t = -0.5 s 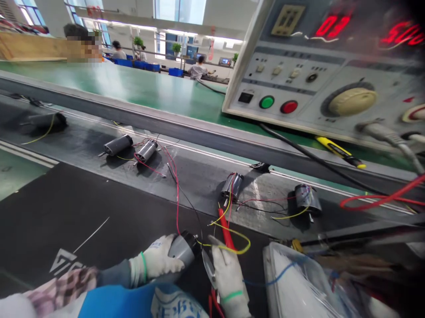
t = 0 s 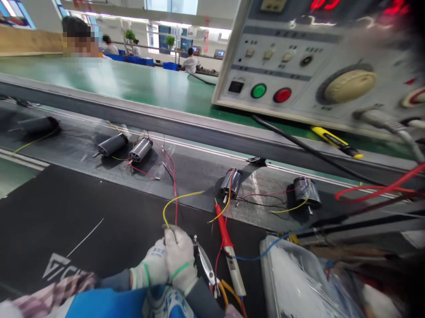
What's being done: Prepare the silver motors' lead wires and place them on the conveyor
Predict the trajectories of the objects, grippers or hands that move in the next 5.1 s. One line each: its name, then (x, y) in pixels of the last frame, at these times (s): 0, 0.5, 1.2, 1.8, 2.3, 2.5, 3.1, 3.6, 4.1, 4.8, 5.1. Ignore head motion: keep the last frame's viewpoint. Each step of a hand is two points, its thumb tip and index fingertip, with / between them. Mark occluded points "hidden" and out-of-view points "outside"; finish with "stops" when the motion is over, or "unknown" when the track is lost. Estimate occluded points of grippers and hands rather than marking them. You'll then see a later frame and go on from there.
silver motor with lead wires: (171, 258) (187, 263) (163, 256) (165, 260) (161, 257) (162, 256) (173, 251) stops
white zip tie: hidden hidden hidden hidden (182, 272) (186, 240) (196, 229) (192, 234) (190, 232) (189, 230) (199, 231)
right hand: (168, 228)/(165, 224) (194, 251)/(197, 235) (185, 237)/(180, 221) (275, 278)/(284, 294) (215, 296)/(204, 287) (185, 242)/(183, 244) (190, 230)/(187, 229) (188, 232)/(185, 233) (189, 230)/(185, 235) (194, 227)/(194, 240) (210, 224)/(211, 238)

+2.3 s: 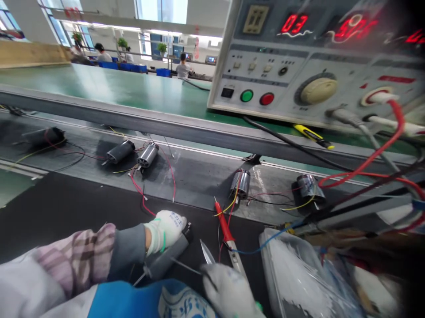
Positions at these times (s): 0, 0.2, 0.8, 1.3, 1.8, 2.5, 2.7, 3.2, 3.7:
silver motor with lead wires: (166, 254) (167, 253) (177, 247) (178, 245) (178, 244) (178, 244) (179, 245) (184, 258) (180, 254)
white zip tie: (187, 267) (189, 236) (198, 225) (194, 230) (193, 228) (191, 226) (200, 227) (198, 242) (200, 221)
left hand: (184, 230)/(181, 228) (184, 228)/(181, 227) (187, 222)/(191, 220) (189, 226)/(192, 225) (188, 225)/(192, 223) (181, 231)/(182, 228) (182, 236)/(185, 232) (191, 256)/(192, 258) (192, 257)/(195, 254)
right hand: (219, 286)/(209, 279) (188, 238)/(186, 240) (192, 226)/(189, 226) (191, 228)/(187, 230) (191, 226)/(187, 231) (196, 223)/(196, 236) (210, 219)/(212, 232) (204, 226)/(199, 237) unknown

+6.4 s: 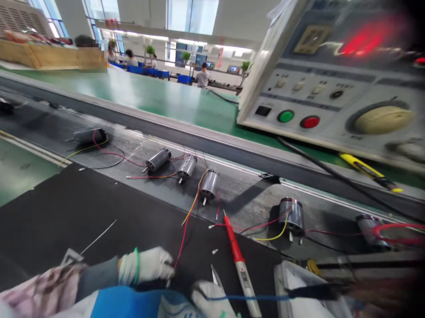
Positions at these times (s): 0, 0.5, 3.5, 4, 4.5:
silver motor with lead wires: (210, 183) (209, 189) (242, 195) stops
silver motor with lead wires: (187, 167) (187, 167) (175, 279) (194, 256) (164, 275)
blue test lead with black clip: (256, 298) outside (288, 262) stops
left hand: (176, 276)/(166, 280) (203, 257)/(201, 259) (208, 269)/(199, 244) (205, 276)/(198, 251) (183, 246)/(173, 237)
right hand: (196, 283)/(194, 286) (193, 300)/(182, 299) (200, 272)/(199, 250) unknown

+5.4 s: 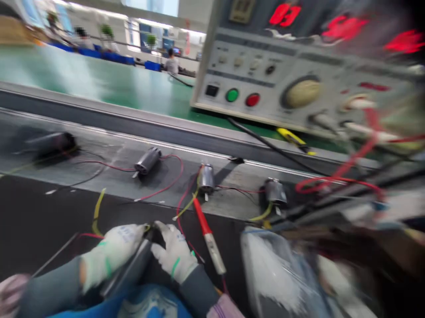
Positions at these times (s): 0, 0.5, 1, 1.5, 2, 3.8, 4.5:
silver motor with lead wires: (133, 265) (138, 271) (136, 270) (146, 258) (148, 252) (158, 264) (155, 268)
cutters with red and yellow handles: (205, 284) (205, 284) (205, 284) (205, 284) (205, 284) (205, 284) (206, 265)
white zip tie: hidden hidden (172, 281) (167, 224) (162, 231) hidden (166, 222)
left hand: (143, 236)/(147, 234) (151, 236)/(151, 236) (156, 236)/(152, 234) (152, 234)/(160, 226) (153, 228)/(158, 223) (171, 260)/(171, 254) (171, 233)/(168, 240)
right hand: (159, 245)/(160, 225) (255, 258)/(263, 271) (200, 279)/(195, 272) (162, 230)/(161, 232) (165, 233)/(163, 231) unknown

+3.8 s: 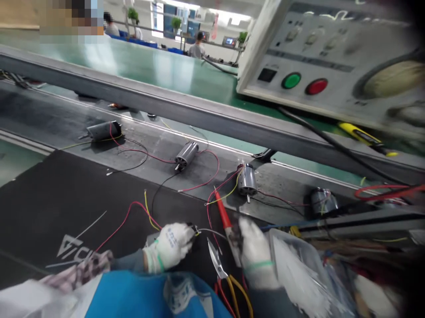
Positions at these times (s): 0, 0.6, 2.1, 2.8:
silver motor with lead wires: (178, 247) (177, 250) (169, 251) (168, 252)
cutters with red and yellow handles: (222, 274) (225, 257) (208, 265) (219, 270)
left hand: (191, 246)/(190, 241) (191, 222)/(188, 227) (191, 214)/(192, 217) (154, 271)/(174, 227)

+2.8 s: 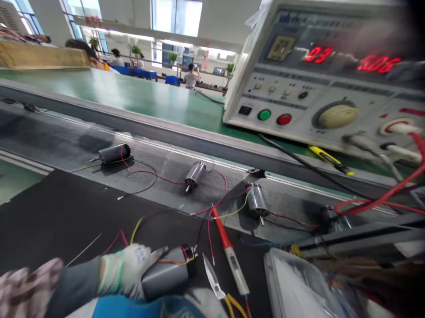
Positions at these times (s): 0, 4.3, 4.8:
silver motor with lead wires: (166, 273) (233, 184) (233, 184)
silver motor with lead wires: (195, 174) (172, 266) (180, 275)
blue test lead with black clip: (269, 245) (235, 217) (264, 238)
left hand: (151, 296)/(173, 245) (153, 299)/(161, 277) unknown

